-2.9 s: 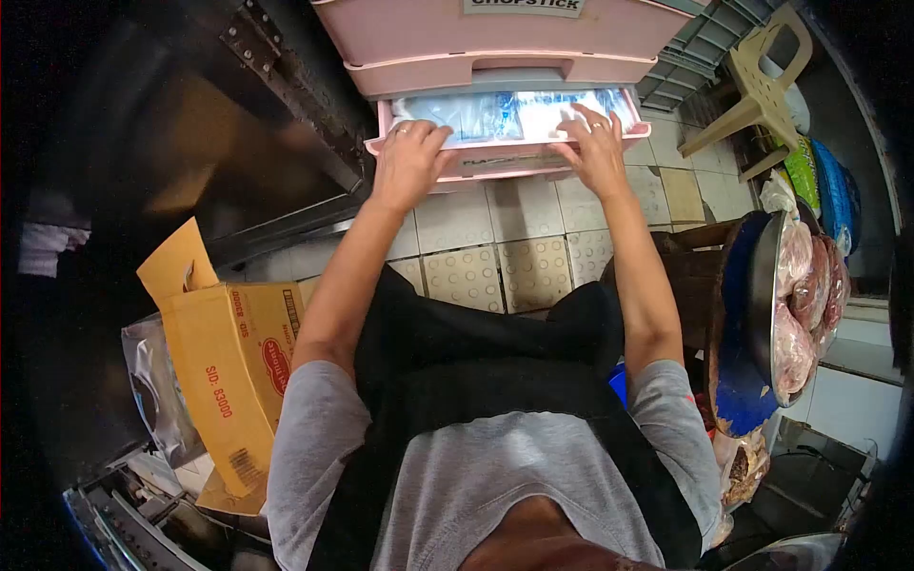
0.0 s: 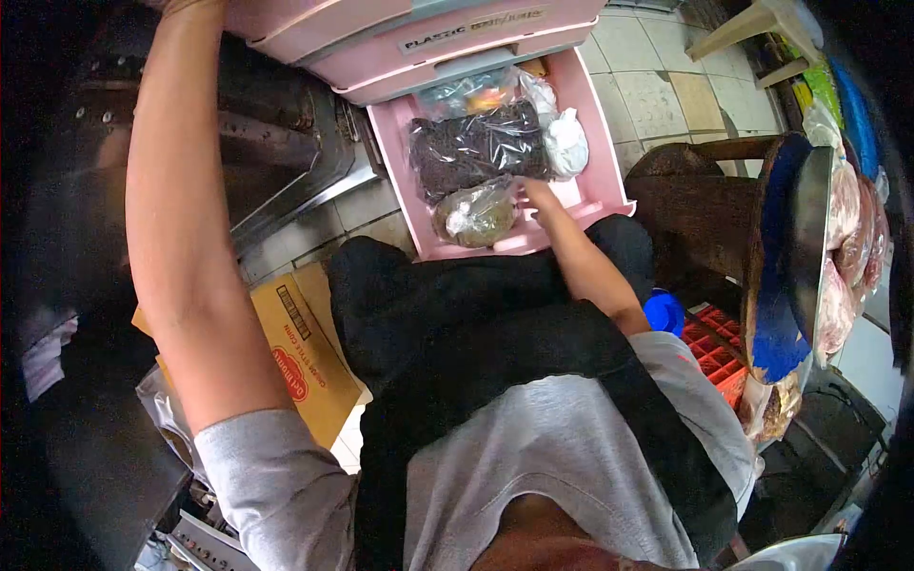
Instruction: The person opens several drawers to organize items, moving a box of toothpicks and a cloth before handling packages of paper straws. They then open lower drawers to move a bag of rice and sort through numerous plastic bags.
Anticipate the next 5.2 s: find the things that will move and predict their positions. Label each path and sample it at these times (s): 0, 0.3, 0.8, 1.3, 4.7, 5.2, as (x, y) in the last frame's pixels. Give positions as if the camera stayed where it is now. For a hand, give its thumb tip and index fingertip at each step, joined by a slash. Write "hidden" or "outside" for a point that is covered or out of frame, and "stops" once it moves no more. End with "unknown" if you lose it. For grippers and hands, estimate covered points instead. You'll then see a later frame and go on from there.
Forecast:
pink drawer labeled PLASTIC: (464, 40) (464, 40) (464, 40) (464, 40) (461, 36) (489, 88)
clear pack of black dried food: (476, 148) (467, 121) (466, 130) (466, 130) hidden hidden
right hand: (507, 181)/(502, 191) (455, 156)/(458, 156) (493, 243)/(472, 205) (489, 225)/(475, 205) (474, 53)/(471, 42) unknown

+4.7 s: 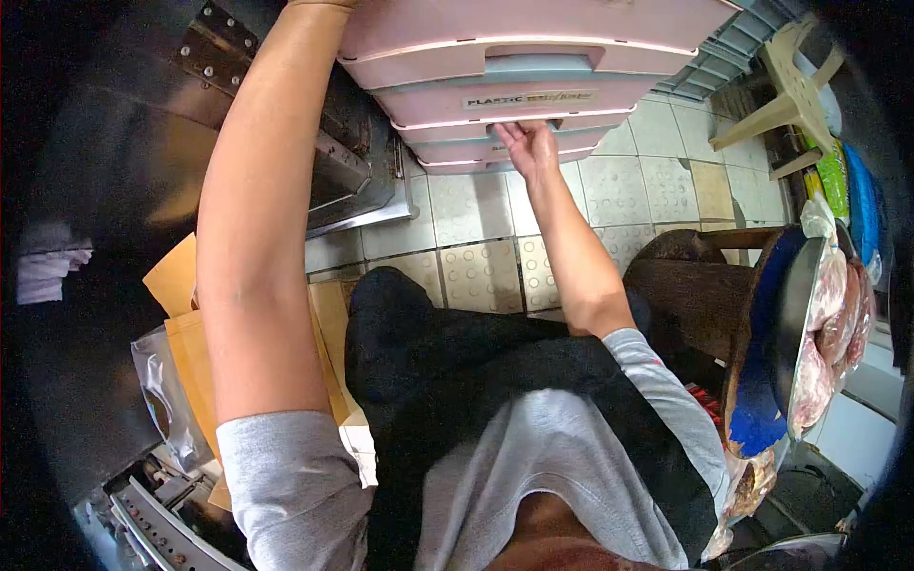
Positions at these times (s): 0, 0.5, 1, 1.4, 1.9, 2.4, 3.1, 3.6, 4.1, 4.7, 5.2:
pink drawer labeled PLASTIC: (514, 103) (530, 157) (546, 225) stops
creased white paper sheet: hidden hidden (412, 109) (433, 101) (448, 95) (468, 116) (353, 260) hidden hidden hidden (383, 253)
folded white paper sheet: hidden hidden hidden hidden hidden hidden (446, 119) (446, 119) (452, 125) (485, 128) (328, 250)

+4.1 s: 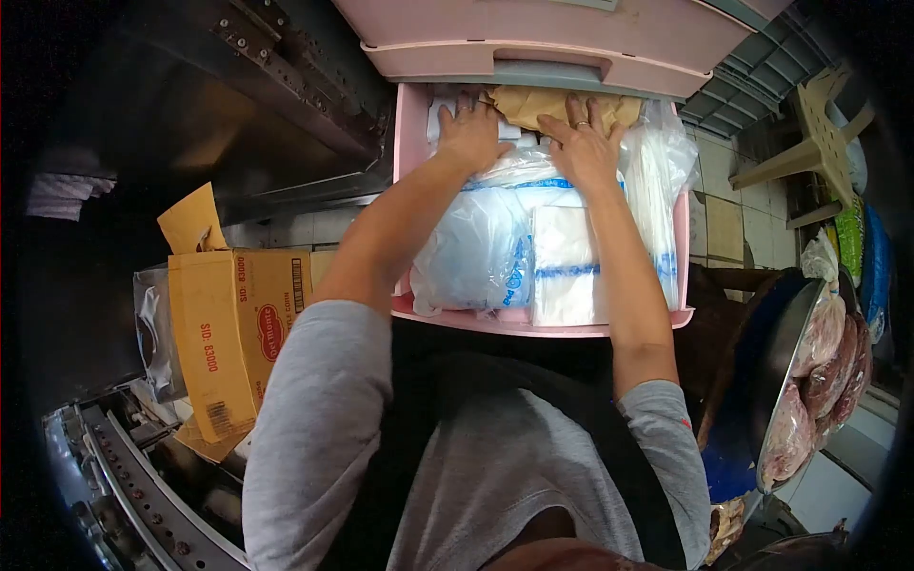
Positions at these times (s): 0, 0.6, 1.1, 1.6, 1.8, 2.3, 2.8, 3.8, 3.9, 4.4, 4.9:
folded white paper sheet: (464, 121) (492, 126) (330, 220) (330, 242) stops
large brown paper wrapping: (563, 110) (559, 112) (548, 112) (555, 108) (562, 108) (553, 114) (554, 121) (544, 133) (544, 130) (535, 149) (527, 154)
left hand: (493, 132)/(492, 103) (472, 136)/(477, 129) (328, 268)/(325, 242) (479, 84)/(480, 86) (483, 79)/(476, 76) (490, 114)/(484, 113) (481, 118)/(489, 122) (465, 116)/(482, 119) (469, 113)/(481, 116) (454, 142)/(463, 144) (463, 171)/(462, 168)
right hand: (560, 143)/(547, 118) (565, 136)/(566, 106) (573, 137)/(568, 105) (594, 133)/(586, 103) (598, 137)/(587, 110) (605, 155)/(590, 133) (595, 152)/(588, 144) (596, 135)/(619, 140) (603, 128)/(616, 130) (584, 178)/(589, 181) (582, 191)/(575, 198)

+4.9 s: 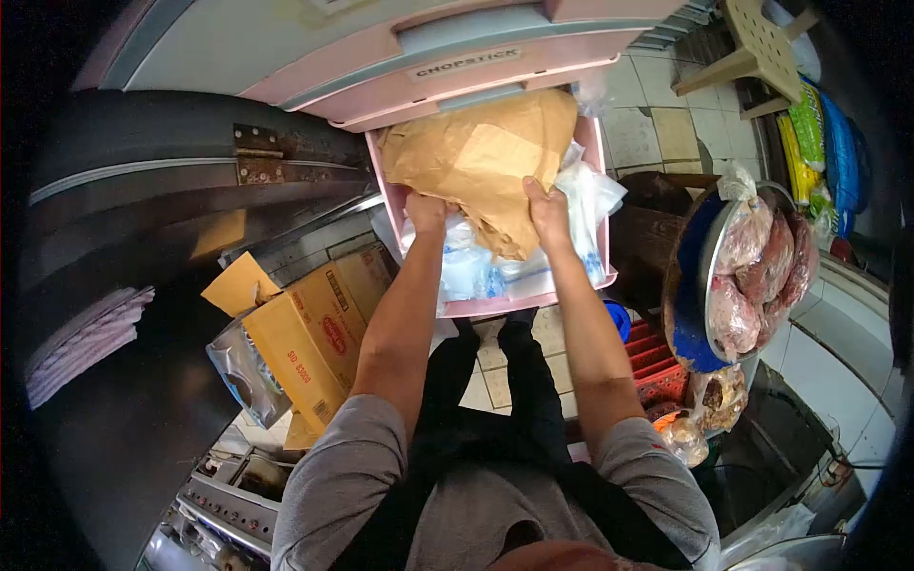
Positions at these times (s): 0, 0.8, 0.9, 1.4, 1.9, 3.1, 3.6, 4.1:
large brown paper wrapping: (483, 164) (486, 193) (484, 219) (358, 367) (246, 450) (253, 422) (285, 365) (284, 383)
left hand: (439, 179)/(437, 175) (464, 239)/(463, 241) (450, 262)/(458, 257) (365, 411)/(374, 397) (316, 449)/(322, 437) (289, 419)/(240, 405) (303, 359)/(268, 343) (300, 395)/(266, 385)
right hand: (527, 179)/(525, 181) (553, 214)/(549, 210) (556, 247)/(553, 242) (464, 415)/(459, 395) (237, 468)/(245, 449) (232, 357)/(228, 344) (309, 360)/(298, 344) (443, 319)/(430, 306)

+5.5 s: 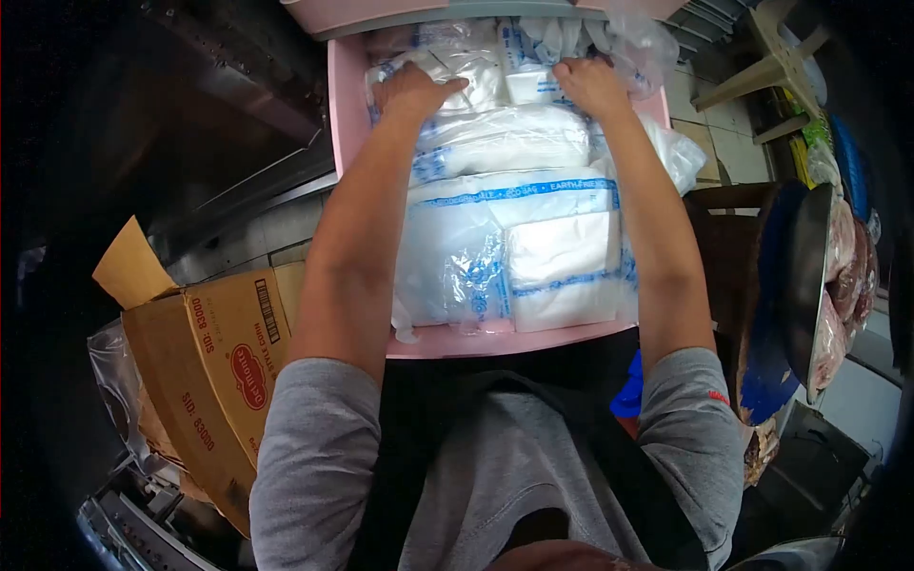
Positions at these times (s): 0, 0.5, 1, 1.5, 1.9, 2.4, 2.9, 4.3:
crumpled white and blue plastic wrapper: (586, 43) (596, 43) (621, 58) (614, 132) (298, 204) (316, 243) (308, 235) (308, 235)
empty clear plastic wrapper: hidden hidden hidden hidden (647, 56) (624, 73) (613, 72) (579, 65)
blue-printed bundle of small plastic bags: (528, 69) (528, 69) (528, 69) (528, 69) (528, 69) (528, 69) (551, 61) (443, 78)
left hand: (461, 92)/(410, 66) (466, 107)/(441, 83) (451, 63)/(449, 68) (623, 103)/(608, 85) (289, 183)/(271, 159) (310, 211)/(296, 209) (550, 35)/(537, 23) (408, 111)/(401, 116)
right hand: (559, 71)/(562, 69) (546, 47)/(562, 44) (622, 110)/(627, 122) (515, 203)/(525, 199) (656, 86)/(669, 69) (595, 106)/(604, 118) (584, 122)/(588, 124) (594, 35)/(597, 39)

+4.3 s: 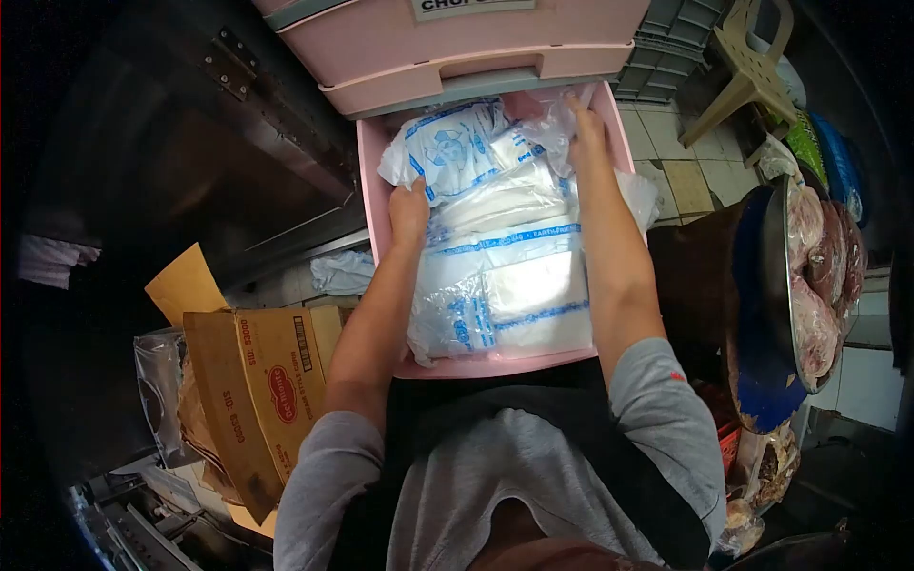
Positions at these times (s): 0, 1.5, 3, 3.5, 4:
empty clear plastic wrapper: (557, 126) hidden (515, 391) stops
blue-printed bundle of small plastic bags: (448, 148) (455, 145) (469, 139) (341, 220) (334, 272)
left hand: (420, 178)/(416, 182) (478, 375)/(473, 369) (476, 142)/(461, 149) (309, 230)/(311, 217) (312, 294)/(314, 289)
right hand: (564, 97)/(570, 99) (569, 158)/(568, 162) (573, 285)/(570, 276) (575, 277)/(571, 273) (540, 245)/(528, 219)

